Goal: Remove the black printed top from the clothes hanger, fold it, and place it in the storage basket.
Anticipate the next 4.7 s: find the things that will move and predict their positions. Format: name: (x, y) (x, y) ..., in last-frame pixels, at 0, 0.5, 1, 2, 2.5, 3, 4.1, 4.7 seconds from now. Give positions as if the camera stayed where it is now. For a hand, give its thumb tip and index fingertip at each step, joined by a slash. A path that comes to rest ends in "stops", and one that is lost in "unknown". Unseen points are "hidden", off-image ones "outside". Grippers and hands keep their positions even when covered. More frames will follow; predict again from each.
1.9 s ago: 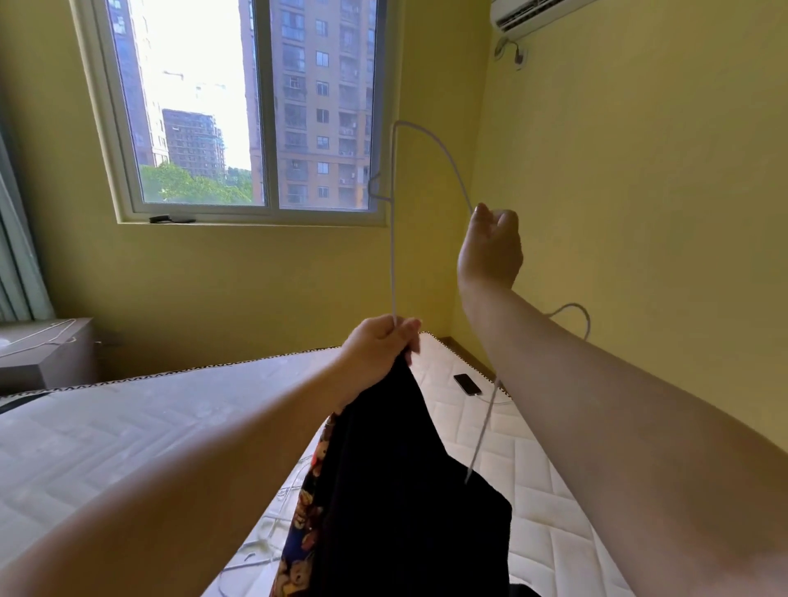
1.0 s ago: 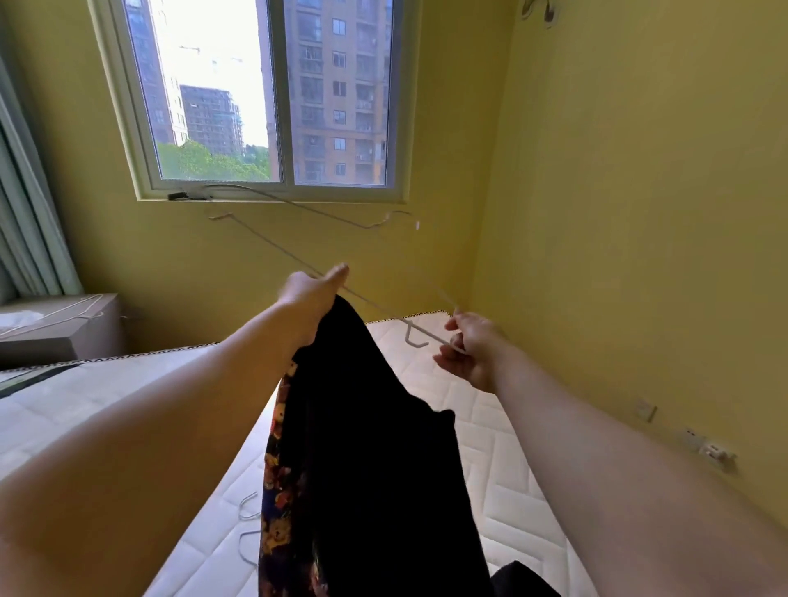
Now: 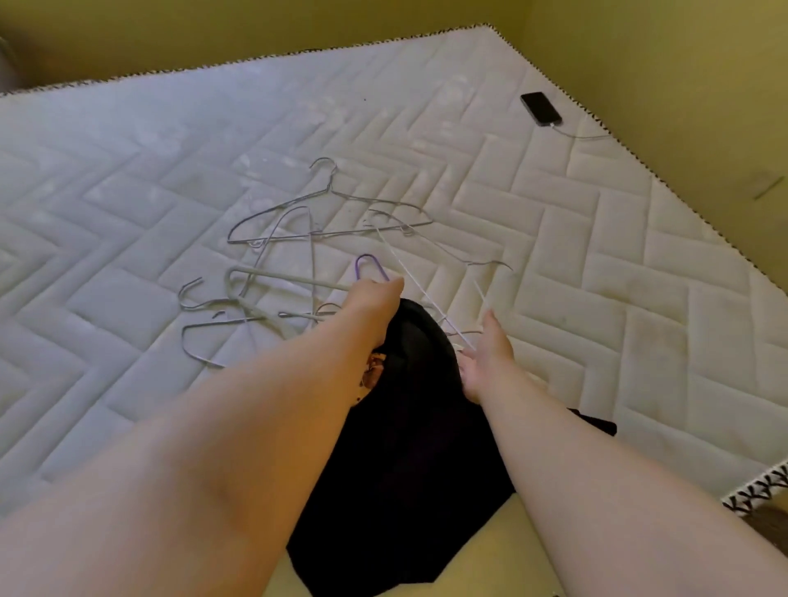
black top with teddy bear print: (406, 455) (398, 464) outside hidden hidden hidden hidden hidden
white wire clothes hanger: (446, 281) (456, 269) stops
left hand: (397, 279)/(390, 294) (441, 340)/(424, 333) outside unknown
right hand: (475, 307)/(467, 334) (418, 388)/(417, 406) (275, 469)/(266, 533) unknown

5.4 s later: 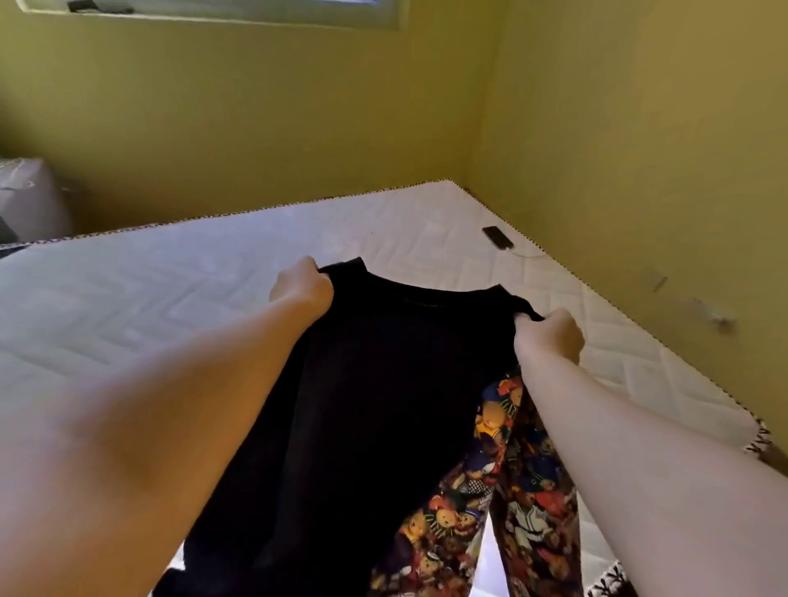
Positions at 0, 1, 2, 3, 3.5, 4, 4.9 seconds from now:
black top with teddy bear print: (388, 443) (350, 463) (300, 453) (279, 463) (368, 448) (383, 444) (377, 447)
left hand: (314, 272)/(315, 275) (291, 400)/(305, 386) (118, 398)/(118, 397) (266, 320)/(282, 329) (343, 398)/(341, 404) (375, 399)/(377, 402) (430, 417)/(425, 416)
right hand: (529, 313)/(538, 323) (364, 421)/(377, 409) (237, 450)/(251, 437) (292, 386)/(296, 380) (393, 412)/(433, 406) (446, 403)/(452, 401) (505, 458)/(505, 453)

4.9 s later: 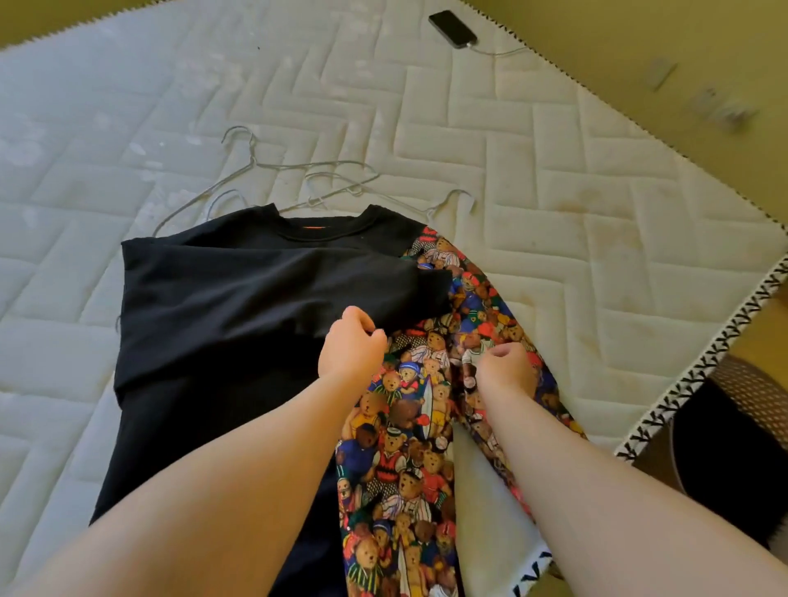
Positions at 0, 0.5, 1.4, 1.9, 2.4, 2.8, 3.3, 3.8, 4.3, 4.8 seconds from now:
black top with teddy bear print: (302, 382) (292, 378) (329, 365) (350, 364) (336, 400) (328, 377) (326, 384) (348, 377) (347, 398) (347, 398)
left hand: (374, 323)/(366, 322) (494, 363)/(476, 331) (577, 354)/(560, 331) (549, 236)/(534, 245) (290, 308)/(265, 346) (166, 271)/(161, 245) (139, 255)/(164, 257) (291, 311)/(273, 277) (300, 418)/(296, 364) outside
right hand: (491, 358)/(490, 349) (515, 370)/(534, 363) (611, 387)/(616, 394) (563, 278)/(552, 246) (400, 392)/(386, 374) (347, 324)/(350, 291) (306, 336)/(316, 304) (347, 323)/(327, 299) (342, 424)/(328, 374) outside

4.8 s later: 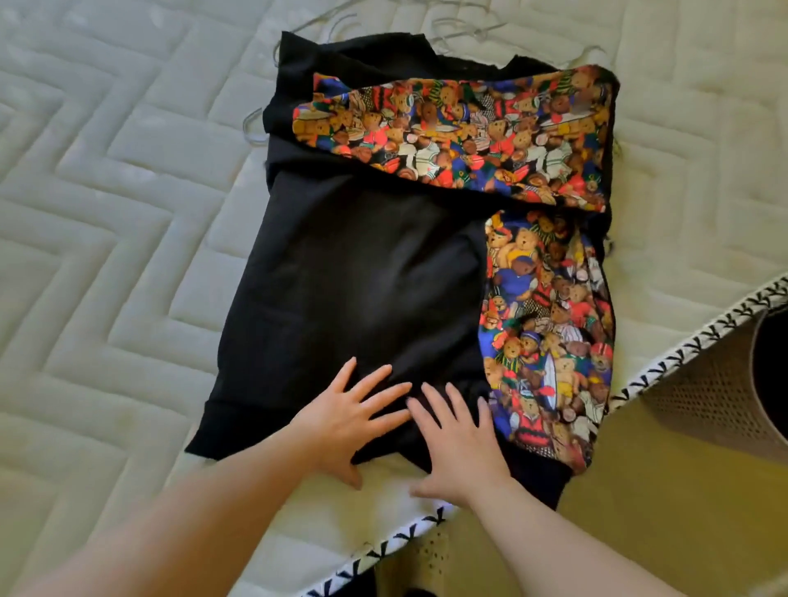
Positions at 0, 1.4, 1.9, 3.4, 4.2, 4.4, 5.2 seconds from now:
black top with teddy bear print: (425, 265) (436, 279) (462, 249) (479, 192) (458, 178) (456, 165) (449, 159)
left hand: (371, 472)/(415, 396) (305, 335)/(322, 315) (302, 64)/(324, 84) (308, 207)/(283, 189) (258, 177)/(271, 171) (254, 159)/(248, 159) (229, 130)/(202, 109)
right hand: (409, 473)/(410, 385) (569, 385)/(578, 364) (728, 173)/(698, 163) (321, 247)/(348, 216) (335, 193)/(339, 187) (335, 194)/(337, 189) (314, 195)/(324, 193)

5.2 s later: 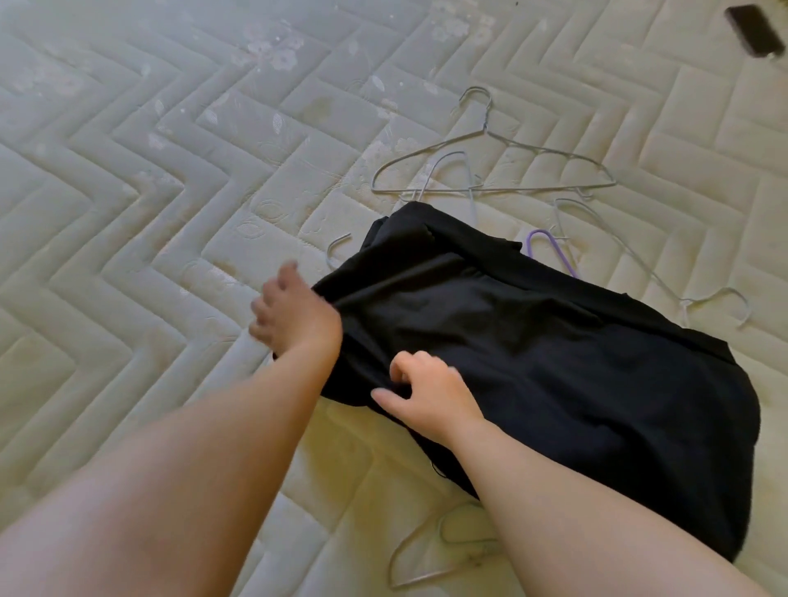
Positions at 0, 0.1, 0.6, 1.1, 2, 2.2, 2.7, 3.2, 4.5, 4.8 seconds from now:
black top with teddy bear print: (529, 369) (527, 372) (523, 374) (500, 374) (478, 302) (428, 322) (421, 325) (416, 366) outside outside
left hand: (314, 291)/(295, 264) (405, 293)/(416, 247) (519, 393)/(530, 349) (569, 430)/(577, 389) (460, 184)/(448, 240) (370, 296)/(352, 277) (394, 294)/(338, 282) (381, 329)/(340, 323) outside outside
right hand: (380, 381)/(389, 372) (412, 349)/(426, 324) (559, 388)/(576, 355) (663, 442)/(702, 487) (421, 263)/(413, 249) (413, 288)/(414, 271) (446, 326)/(506, 311) (491, 347)/(533, 363) outside outside

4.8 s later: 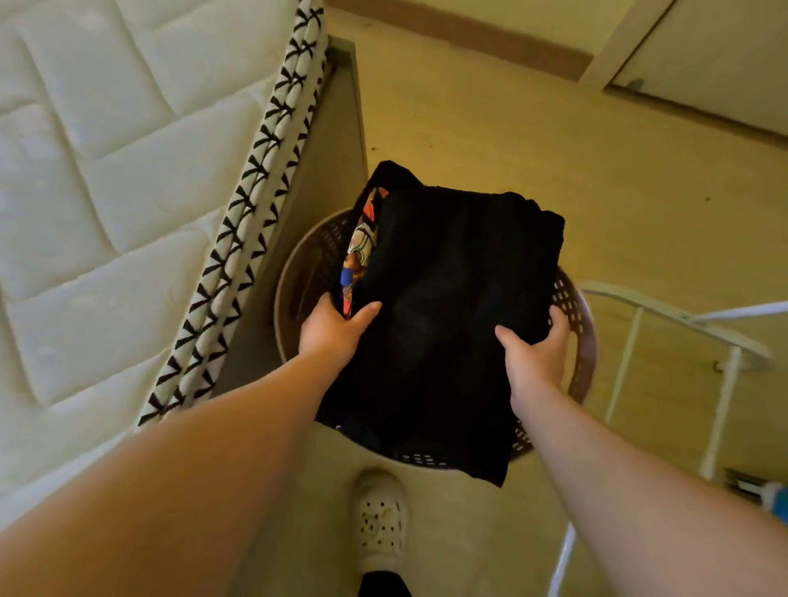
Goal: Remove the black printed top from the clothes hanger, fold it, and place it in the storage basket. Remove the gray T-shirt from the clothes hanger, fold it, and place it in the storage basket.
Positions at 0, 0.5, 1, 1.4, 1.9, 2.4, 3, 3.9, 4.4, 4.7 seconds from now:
black top with teddy bear print: (443, 320) (429, 339) (424, 346) (420, 347) (426, 326) (427, 320) (418, 341) (418, 341) hidden hidden
left hand: (376, 297)/(341, 292) (374, 339)/(339, 330) (421, 300)/(419, 260) (418, 305)/(415, 267) (415, 364)/(410, 331) (415, 364)/(411, 327) (385, 349)/(382, 278) unknown
right hand: (501, 322)/(552, 300) (478, 347)/(513, 325) (426, 306)/(441, 270) (427, 309)/(443, 275) (426, 365)/(447, 342) (422, 373)/(444, 342) (420, 376)/(449, 327) unknown

